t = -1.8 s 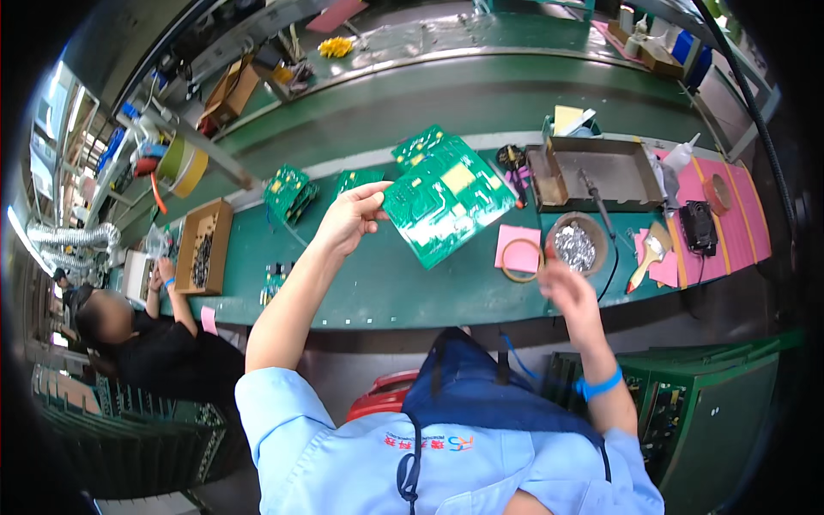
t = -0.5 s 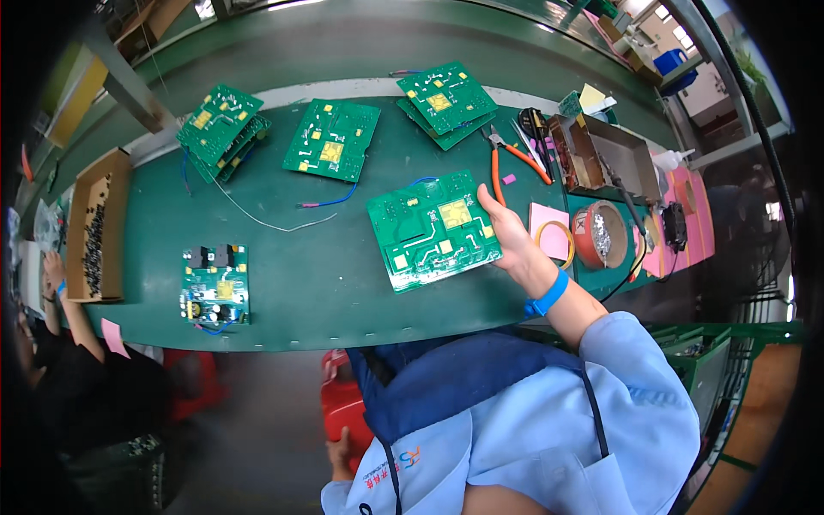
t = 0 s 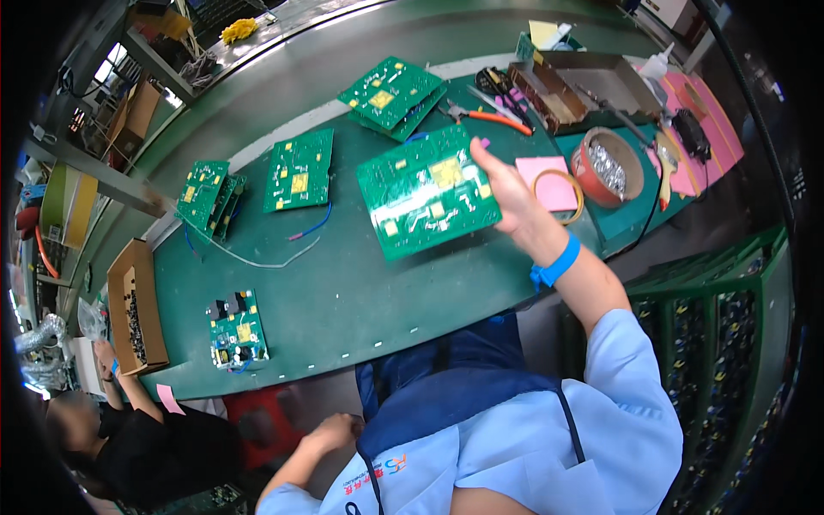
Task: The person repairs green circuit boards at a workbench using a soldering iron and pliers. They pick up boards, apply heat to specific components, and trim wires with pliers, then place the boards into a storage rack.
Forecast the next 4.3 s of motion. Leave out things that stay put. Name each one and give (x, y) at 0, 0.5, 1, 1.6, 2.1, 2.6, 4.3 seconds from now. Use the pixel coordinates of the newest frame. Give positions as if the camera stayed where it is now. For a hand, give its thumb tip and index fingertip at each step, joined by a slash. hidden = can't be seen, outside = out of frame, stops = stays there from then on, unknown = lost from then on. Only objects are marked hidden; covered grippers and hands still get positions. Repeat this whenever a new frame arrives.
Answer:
green circuit board with blue wire: (427, 192) (427, 233) (425, 245) (388, 228) (390, 229) (394, 229) (403, 285)
left hand: (359, 425)/(356, 427) (354, 244)/(366, 235) (368, 236)/(383, 236) (342, 225)/(350, 219) (339, 227)/(351, 224) (341, 227)/(359, 222) (291, 193)/(270, 175)
right hand: (473, 141)/(442, 153) (476, 182)/(440, 191) (471, 193)/(437, 204) (418, 174)/(399, 185) (421, 184)/(402, 191) (432, 171)/(409, 185) (427, 218)/(412, 213)

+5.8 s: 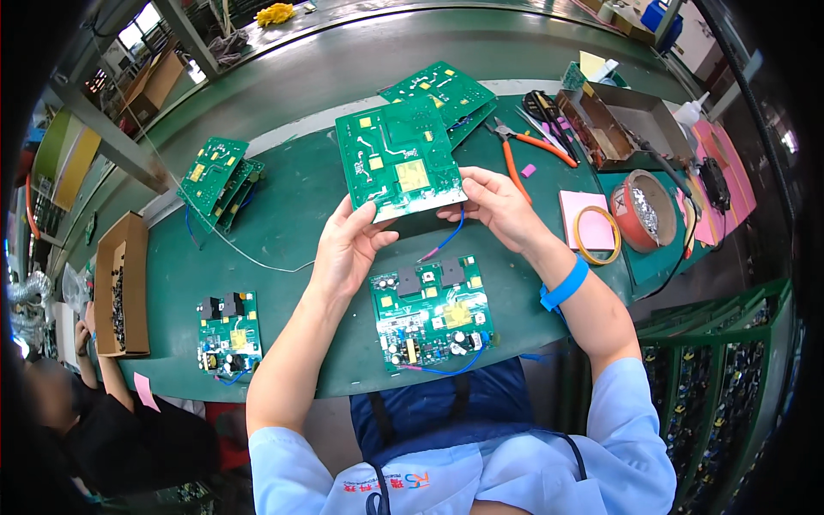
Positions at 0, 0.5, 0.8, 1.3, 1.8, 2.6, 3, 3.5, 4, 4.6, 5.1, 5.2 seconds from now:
green circuit board with blue wire: (400, 158) (400, 164) (402, 163) (404, 161) (390, 173) (405, 190) (403, 191) (393, 175) (399, 178) (401, 182) (368, 175) (366, 176)
soldering iron with gray handle: (661, 161) (661, 161) (661, 161) (661, 161) (661, 161) (661, 161) (661, 161) (661, 161) (673, 170) (644, 188) (494, 271) (491, 266)
left hand: (366, 202)/(374, 184) (370, 206)/(376, 189) (376, 211)/(378, 189) (385, 217)/(373, 182) (314, 187)/(357, 178) (369, 198)/(387, 190) (372, 203)/(388, 194) (357, 194)/(372, 180) (364, 200)/(380, 184) (370, 200)/(386, 187) (351, 190)/(366, 181) (350, 191)/(366, 182)
right hand: (463, 177)/(441, 174) (460, 184)/(438, 181) (459, 189)/(442, 188) (458, 198)/(451, 196) (448, 196)/(429, 209) (469, 180)/(451, 187) (466, 181)/(450, 187) (670, 177)/(648, 167) (692, 172)/(676, 162) (647, 179)/(642, 167) (478, 249)/(478, 237) (472, 248)/(472, 235)

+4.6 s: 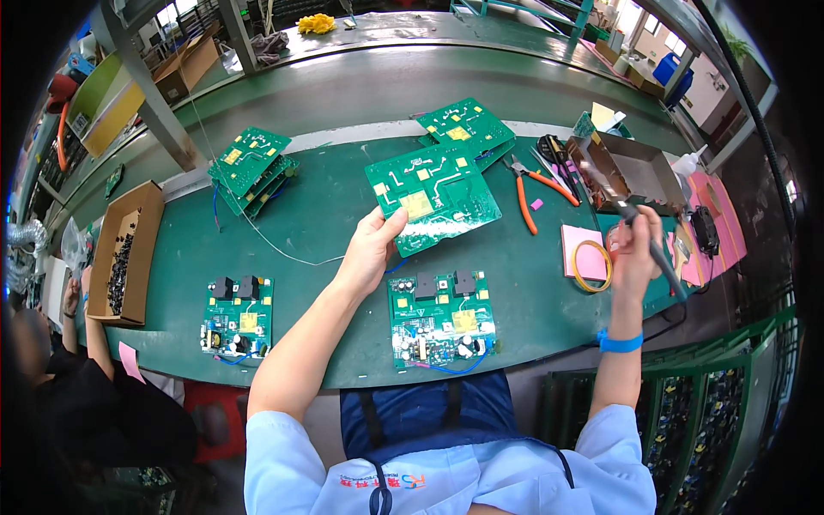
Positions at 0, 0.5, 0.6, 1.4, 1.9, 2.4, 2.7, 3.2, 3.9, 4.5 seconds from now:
green circuit board with blue wire: (433, 196) (405, 185) (403, 186) (403, 186) (409, 186) (427, 184) (434, 189) (434, 192) (435, 197) (439, 206)
soldering iron with gray handle: (636, 221) (513, 271) (511, 267) (501, 272) (532, 250) (679, 213) (669, 201) (657, 209) stops
left hand: (402, 208)/(415, 200) (386, 197)/(398, 192) (385, 197)/(398, 193) (387, 199)/(396, 193) (386, 197)/(398, 193) (385, 196)/(403, 188) (393, 201)/(410, 192) unknown
right hand: (640, 216)/(637, 206) (494, 260)/(495, 250) (489, 259)/(490, 248) (477, 266)/(483, 250) (526, 243)/(529, 227) (674, 197)/(672, 195) (691, 203)/(675, 196) (676, 209)/(657, 203) (509, 206)/(497, 204) (504, 211)/(486, 221)

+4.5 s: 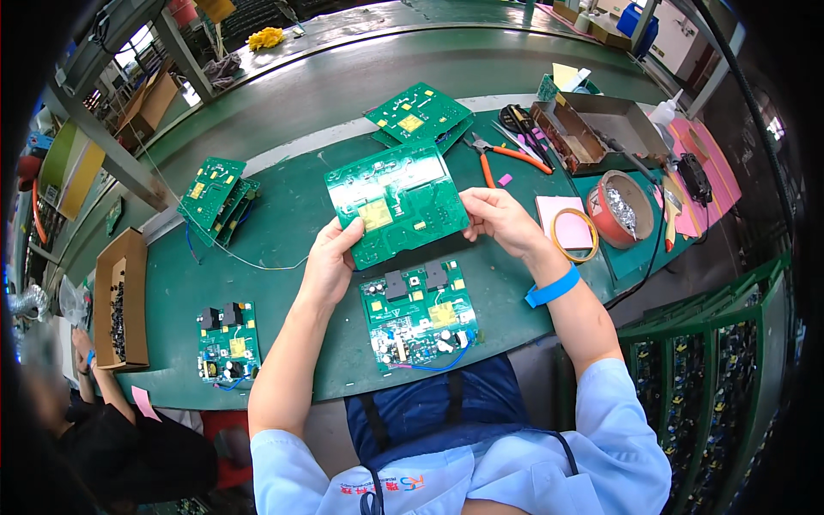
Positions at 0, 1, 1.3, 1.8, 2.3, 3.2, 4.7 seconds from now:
green circuit board with blue wire: (397, 202) (424, 298) (419, 313) stops
green circuit board with blue wire: (418, 116) (418, 116) (418, 116) (418, 116) (415, 116) (418, 142) (393, 204)
left hand: (359, 219)/(376, 211) (352, 292)/(374, 250) (351, 305)/(379, 274) (369, 176)/(369, 157) (398, 121)/(382, 134) (366, 137)/(379, 139) (330, 196)/(356, 194)
right hand: (466, 196)/(451, 208) (458, 259)/(445, 234) (457, 279)/(445, 258) (454, 230)/(445, 219) (454, 221)/(450, 210) (503, 147)/(469, 147) (450, 194)/(432, 188)

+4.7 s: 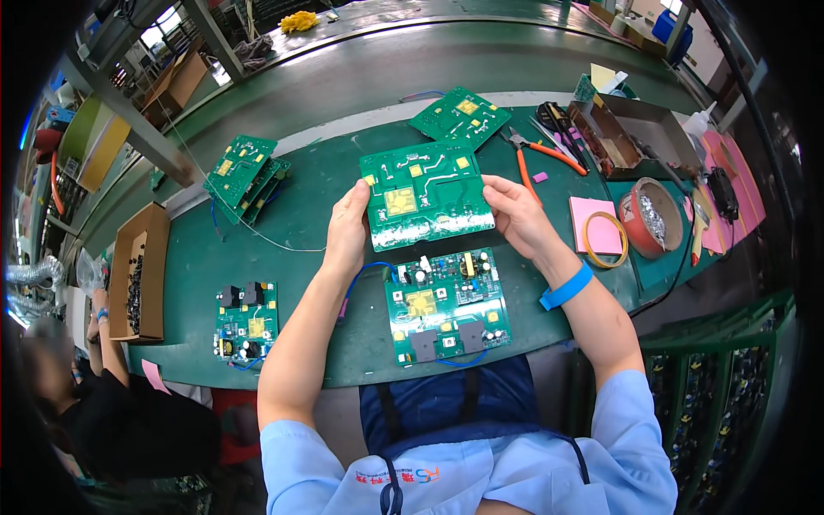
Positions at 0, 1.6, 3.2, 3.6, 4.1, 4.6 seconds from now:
green circuit board with blue wire: (447, 306) (447, 306) hidden hidden (448, 302) (355, 182)
green circuit board with blue wire: (426, 193) (428, 193) (457, 312) (450, 317) (591, 218) (524, 264)
left hand: (362, 180)/(389, 181) (387, 195)/(398, 194) (379, 320)/(403, 304) (329, 226)/(329, 199) (425, 285)/(420, 255) (314, 188)/(320, 177)

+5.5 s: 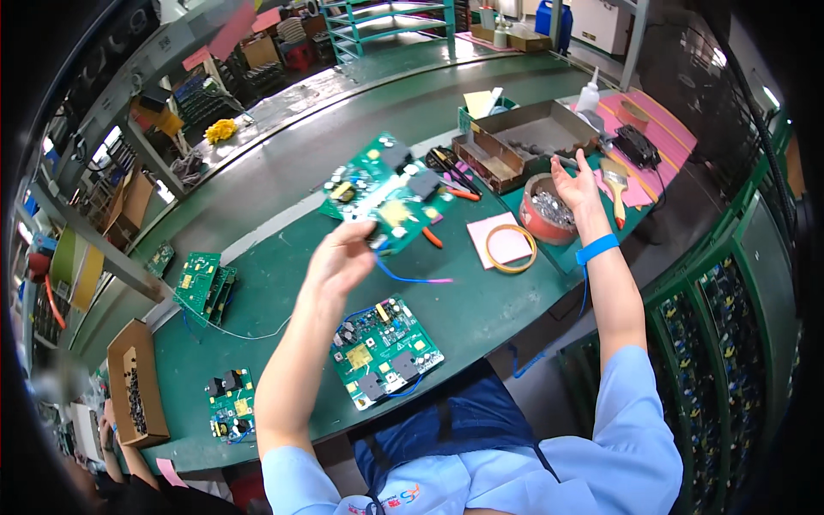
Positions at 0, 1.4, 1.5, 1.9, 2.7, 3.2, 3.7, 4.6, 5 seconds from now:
green circuit board with blue wire: (386, 193) (398, 220) (401, 220) (397, 225) (402, 228) (404, 229) (406, 228) (417, 230) (408, 233)
soldering iron with gray handle: (563, 160) (488, 262) (490, 261) (481, 271) (490, 269) (581, 252) (559, 257) (487, 302) (507, 291)
left hand: (364, 221)/(372, 209) (390, 252)/(382, 228) (392, 253)/(384, 229) (389, 253)/(382, 229) (391, 253)/(386, 231) (379, 248)/(380, 232) (392, 252)/(388, 234) (413, 265)/(401, 242) (401, 258)/(396, 239)
right hand: (581, 152)/(563, 158) (475, 265)/(477, 254) (474, 265)/(476, 255) (465, 273)/(469, 262) (477, 270)/(478, 261) (575, 240)/(578, 229) (560, 256)/(556, 246) (470, 306)/(469, 291) (499, 300)/(500, 284)

